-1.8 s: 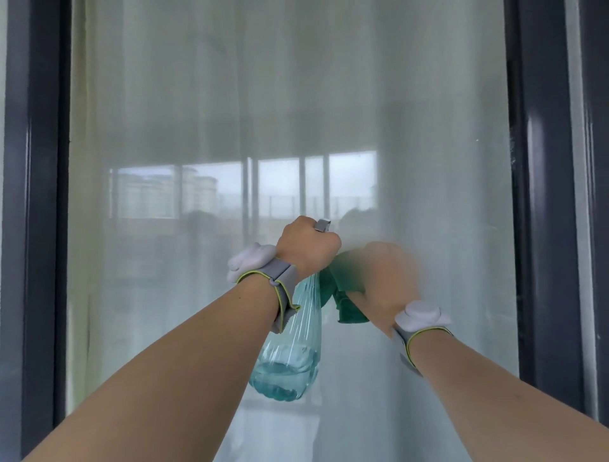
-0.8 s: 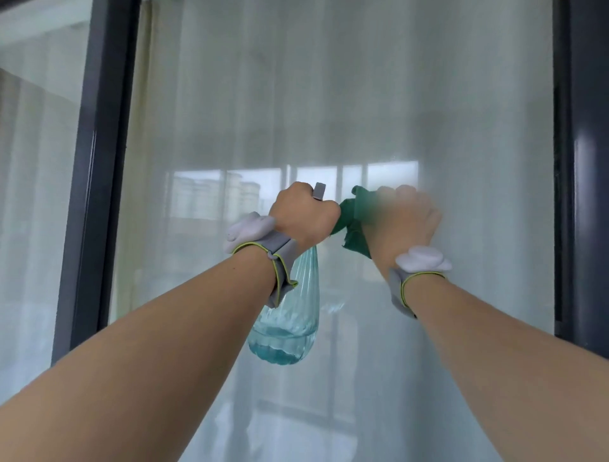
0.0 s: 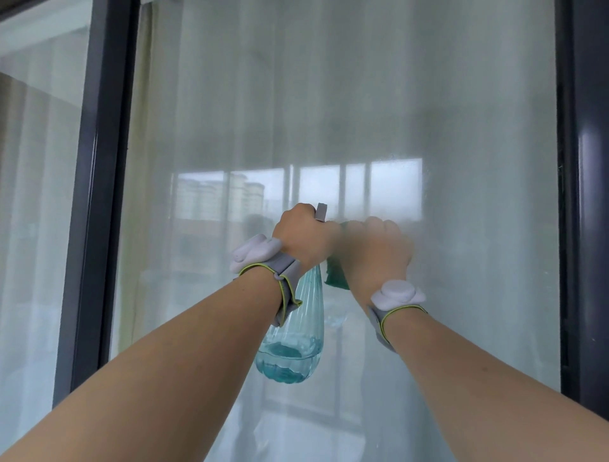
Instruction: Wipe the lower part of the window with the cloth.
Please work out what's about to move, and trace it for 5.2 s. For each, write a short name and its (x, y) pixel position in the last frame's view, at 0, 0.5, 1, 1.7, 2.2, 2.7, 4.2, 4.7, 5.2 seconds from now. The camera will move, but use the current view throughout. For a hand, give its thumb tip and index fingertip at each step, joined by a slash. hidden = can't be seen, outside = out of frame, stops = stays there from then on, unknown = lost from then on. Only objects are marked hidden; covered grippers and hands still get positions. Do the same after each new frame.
clear teal spray bottle: (298, 322) (313, 319) (381, 350) (357, 332) (349, 340) (389, 337) (387, 339) (350, 397) (171, 451)
green cloth: (338, 257) (359, 257) (425, 299) (428, 217) (402, 251) (419, 320) (468, 234) (420, 296) (266, 371)
left hand: (322, 229)/(313, 228) (339, 225)/(328, 221) (423, 258)/(410, 243) (385, 224)/(378, 224) (384, 236)/(367, 232) (439, 234)/(421, 227) (416, 230)/(410, 230) (380, 294)/(367, 290) (218, 351)/(213, 356)
right hand: (359, 251)/(361, 233) (377, 258)/(383, 237) (437, 302)/(445, 270) (448, 223)/(463, 201) (424, 254)/(429, 231) (426, 325)/(423, 290) (487, 236)/(506, 210) (431, 301)/(444, 276) (265, 360)/(289, 351)

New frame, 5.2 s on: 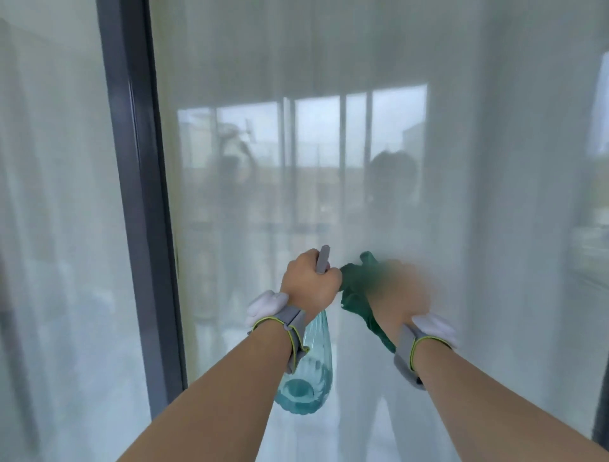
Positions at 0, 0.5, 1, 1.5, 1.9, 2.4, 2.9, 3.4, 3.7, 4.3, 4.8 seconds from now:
clear teal spray bottle: (310, 352) (200, 390) (123, 362) (137, 341) (134, 346) (141, 305) (136, 290) (124, 294) (105, 290) (118, 282) (138, 290)
green cloth: (362, 288) (275, 318) (215, 307) (204, 319) (214, 294) (213, 235) (193, 248) (180, 269) (175, 231) (182, 227) (202, 260)
left hand: (331, 271)/(324, 276) (216, 307)/(212, 312) (145, 290)/(149, 293) (162, 277)/(152, 279) (160, 283)/(152, 285) (162, 241)/(160, 241) (155, 225)/(155, 225) (142, 227)/(138, 225) (130, 224)/(117, 225) (136, 215)/(139, 218) (161, 227)/(156, 226)
right hand: (362, 279)/(380, 270) (273, 301)/(274, 322) (214, 293)/(206, 302) (207, 302)/(191, 302) (218, 285)/(204, 283) (204, 230)/(224, 229) (200, 251)/(206, 227) (192, 278)/(180, 254) (193, 232)/(183, 211) (197, 230)/(192, 208) (221, 264)/(210, 240)

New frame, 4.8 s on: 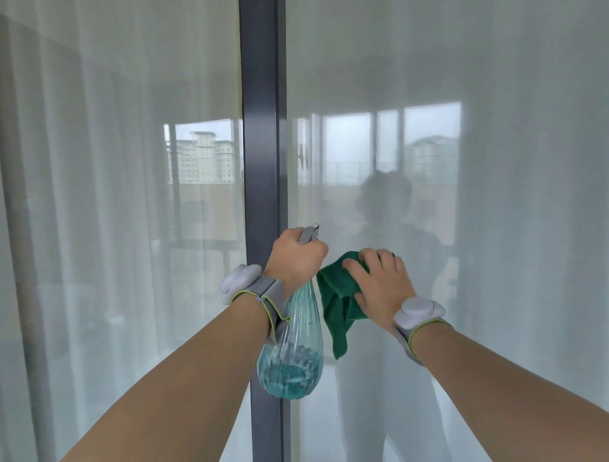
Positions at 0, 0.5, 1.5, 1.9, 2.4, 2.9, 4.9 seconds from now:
clear teal spray bottle: (297, 335) (360, 338) (328, 310) (324, 327) (328, 328) (319, 316) (388, 382)
green cloth: (340, 291) (391, 296) (354, 263) (369, 245) (372, 245) (353, 235) hidden
left hand: (317, 252)/(310, 250) (386, 249)/(380, 248) (341, 222)/(330, 225) (334, 238)/(330, 241) (340, 236)/(335, 241) (336, 225)/(329, 230) (396, 294)/(392, 299)
right hand: (364, 296)/(350, 266) (407, 306)/(394, 272) (374, 273)/(365, 247) (402, 258)/(407, 229) (389, 243)/(406, 224) (373, 237)/(366, 206) unknown

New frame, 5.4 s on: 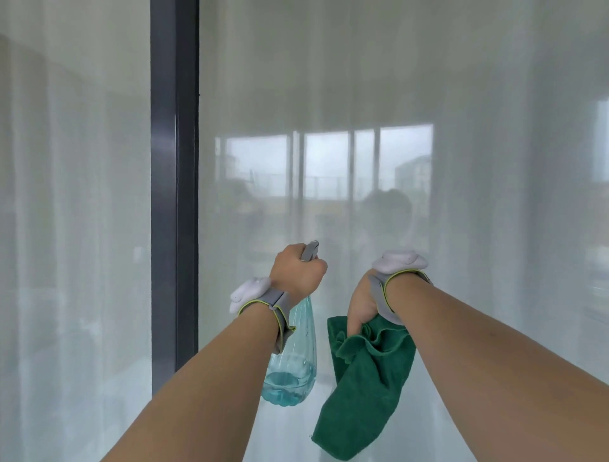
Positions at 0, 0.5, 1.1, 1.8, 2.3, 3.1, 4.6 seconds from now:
clear teal spray bottle: (295, 347) (324, 336) (322, 321) (314, 311) (310, 317) (362, 329) (410, 314)
green cloth: hidden (366, 343) (364, 243) (357, 258) (346, 245) (397, 277) (420, 247)
left hand: (317, 266)/(309, 267) (342, 250)/(335, 251) (331, 237)/(327, 239) (331, 230)/(325, 235) (327, 238)/(324, 242) (382, 241)/(375, 245) (423, 219)/(412, 224)

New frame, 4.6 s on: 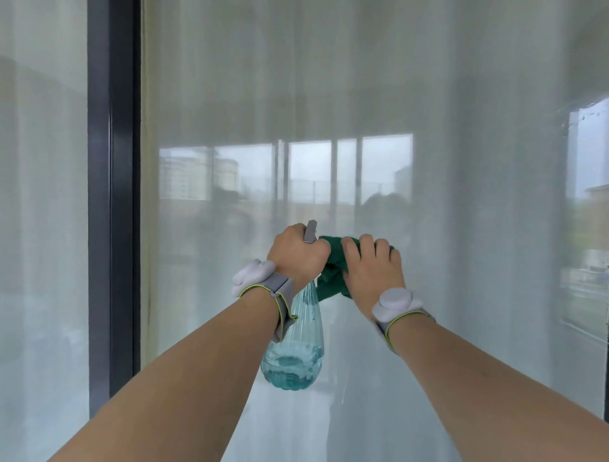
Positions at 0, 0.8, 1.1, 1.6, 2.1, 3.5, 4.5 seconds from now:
clear teal spray bottle: (300, 331) (320, 330) (333, 338) (340, 343) (356, 348) (451, 376) (534, 392)
green cloth: (334, 265) (388, 236) (363, 274) (375, 269) (398, 322) (441, 305) (532, 361)
left hand: (318, 243)/(311, 247) (341, 248)/(332, 249) (350, 252)/(342, 255) (349, 254)/(342, 258) (367, 258)/(365, 261) (454, 274)/(443, 276) (555, 286)/(543, 280)
right hand: (357, 273)/(356, 247) (405, 241)/(416, 213) (386, 275)/(383, 246) (401, 272)/(399, 243) (419, 320)/(404, 292) (461, 308)/(457, 278) (546, 362)/(532, 325)

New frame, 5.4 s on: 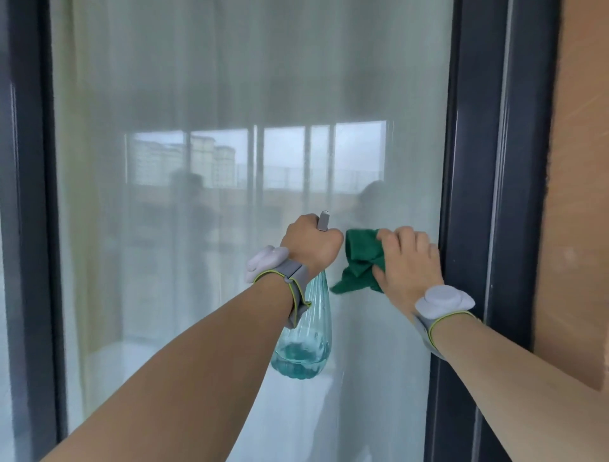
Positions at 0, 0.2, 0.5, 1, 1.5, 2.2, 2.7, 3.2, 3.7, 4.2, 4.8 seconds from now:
clear teal spray bottle: (309, 322) (311, 328) (295, 347) (129, 417) (27, 442) outside outside outside outside outside outside
green cloth: (363, 259) (381, 239) (345, 265) (208, 367) (104, 395) (49, 358) (53, 341) (67, 323) (66, 320) (70, 293) (71, 289)
left hand: (331, 235)/(318, 234) (325, 241)/(315, 242) (313, 260)/(303, 265) (165, 331)/(157, 335) (75, 360)/(72, 363) (28, 327)/(32, 328) (37, 305)/(21, 308) (18, 305)/(18, 308) (20, 304)/(22, 309) (12, 307)/(21, 310) (11, 308)/(19, 310)
right hand: (379, 266)/(388, 237) (392, 251)/(410, 226) (353, 278)/(368, 252) (213, 369)/(221, 343) (114, 392)/(121, 369) (61, 364)/(66, 342) (62, 347)/(64, 322) (78, 327)/(78, 308) (74, 330)/(74, 307) (80, 306)/(79, 282) (81, 302)/(80, 276)

